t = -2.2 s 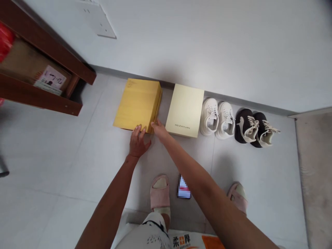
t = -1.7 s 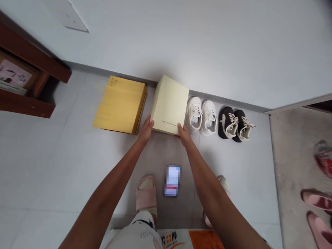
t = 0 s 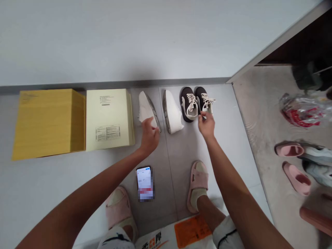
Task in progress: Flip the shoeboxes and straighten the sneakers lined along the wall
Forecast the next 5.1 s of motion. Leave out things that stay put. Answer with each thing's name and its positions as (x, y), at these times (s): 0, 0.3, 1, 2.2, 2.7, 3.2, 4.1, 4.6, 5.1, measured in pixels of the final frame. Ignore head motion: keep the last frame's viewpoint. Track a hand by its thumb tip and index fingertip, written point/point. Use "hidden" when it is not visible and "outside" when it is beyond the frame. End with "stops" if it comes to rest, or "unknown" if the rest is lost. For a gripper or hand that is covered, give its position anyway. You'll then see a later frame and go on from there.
yellow shoebox: (49, 123) (49, 123) (49, 123) (56, 122) (55, 122) (42, 124) (21, 119) (22, 118) (28, 118)
black sneaker with cream laces: (189, 104) (189, 104) (195, 112) (188, 114) stops
black sneaker with cream laces: (204, 102) (207, 102) (211, 112) (203, 114) stops
left hand: (158, 128)/(154, 118) (198, 119)/(196, 115) (198, 138)/(199, 131) (0, 152)/(29, 150) outside/(36, 145) (19, 148)/(28, 149) outside/(5, 143) unknown
right hand: (198, 116)/(198, 113) (209, 113)/(207, 114) (224, 117)/(223, 117) unknown

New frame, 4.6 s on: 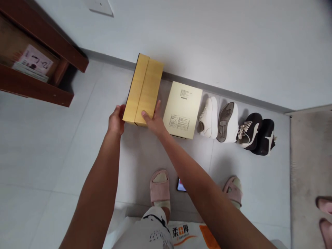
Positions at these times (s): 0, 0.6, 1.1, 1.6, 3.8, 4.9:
yellow shoebox: (143, 90) (140, 90) (138, 95) (141, 98) stops
right hand: (141, 110)/(159, 100) (142, 106)/(148, 100) (143, 118)/(147, 115) (148, 124)/(155, 115) unknown

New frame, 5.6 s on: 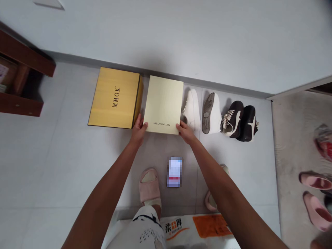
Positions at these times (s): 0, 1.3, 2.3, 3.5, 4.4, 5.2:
black sneaker with cream laces: (232, 119) (232, 119) (232, 119) (232, 116) (227, 113) (226, 116)
black sneaker with cream laces: (248, 123) (248, 123) (248, 123) (246, 120) (239, 115) (240, 118)
left hand: (148, 122)/(140, 113) (195, 130)/(192, 127) (202, 127)/(196, 127) (230, 135)/(228, 131) (233, 128)/(232, 127) (151, 163)/(149, 167)
right hand: (175, 123)/(172, 119) (212, 130)/(213, 130) (205, 125)/(203, 123) (239, 131)/(243, 133) (236, 127)/(237, 127) (217, 145)/(214, 141)

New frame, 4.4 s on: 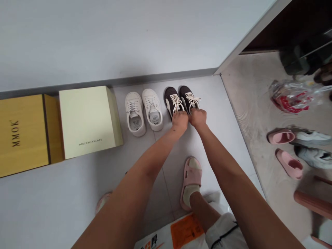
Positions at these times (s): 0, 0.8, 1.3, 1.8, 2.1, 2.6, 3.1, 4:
yellow shoebox: (27, 133) (27, 133) (27, 133) outside outside outside outside (38, 132)
cream shoebox: (89, 122) (89, 122) (89, 122) (89, 122) (89, 122) (90, 121) (80, 115) (95, 124)
left hand: (183, 118)/(185, 116) (73, 203)/(75, 208) outside outside (55, 167)/(47, 156) (81, 147)/(68, 139) (98, 158)/(84, 142) (32, 150)/outside
right hand: (189, 115)/(191, 113) (151, 149)/(151, 144) (25, 195)/(45, 173) (39, 165)/(48, 156) (73, 179)/(76, 177) (99, 139)/(114, 130) (104, 140)/(107, 137) (106, 138)/(117, 127)

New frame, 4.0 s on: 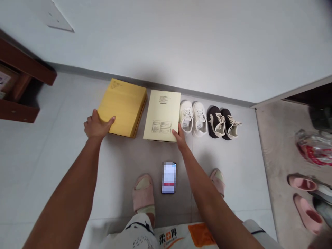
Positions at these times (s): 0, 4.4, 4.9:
yellow shoebox: (122, 108) (121, 107) (113, 101)
left hand: (115, 119)/(95, 112) (85, 120)/(102, 123) (79, 120)/(87, 120)
right hand: (172, 129)/(175, 123) (126, 123)/(136, 120) (118, 122)/(130, 116)

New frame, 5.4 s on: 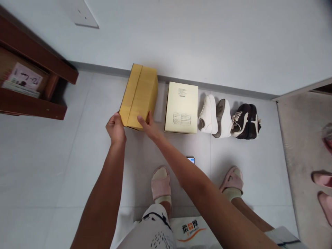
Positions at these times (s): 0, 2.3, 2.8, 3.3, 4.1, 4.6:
cream shoebox: (182, 107) (182, 107) (181, 107) (182, 105) (190, 103) (190, 105)
left hand: (117, 113)/(123, 115) (126, 116)/(119, 111) (164, 116)/(167, 120) (168, 119)/(163, 117) (170, 118)/(172, 122) (175, 121)/(171, 118)
right hand: (138, 116)/(148, 110) (172, 127)/(180, 118) (190, 118)/(192, 117) (196, 118)/(194, 116) (198, 119)/(202, 110) (208, 117)/(202, 114)

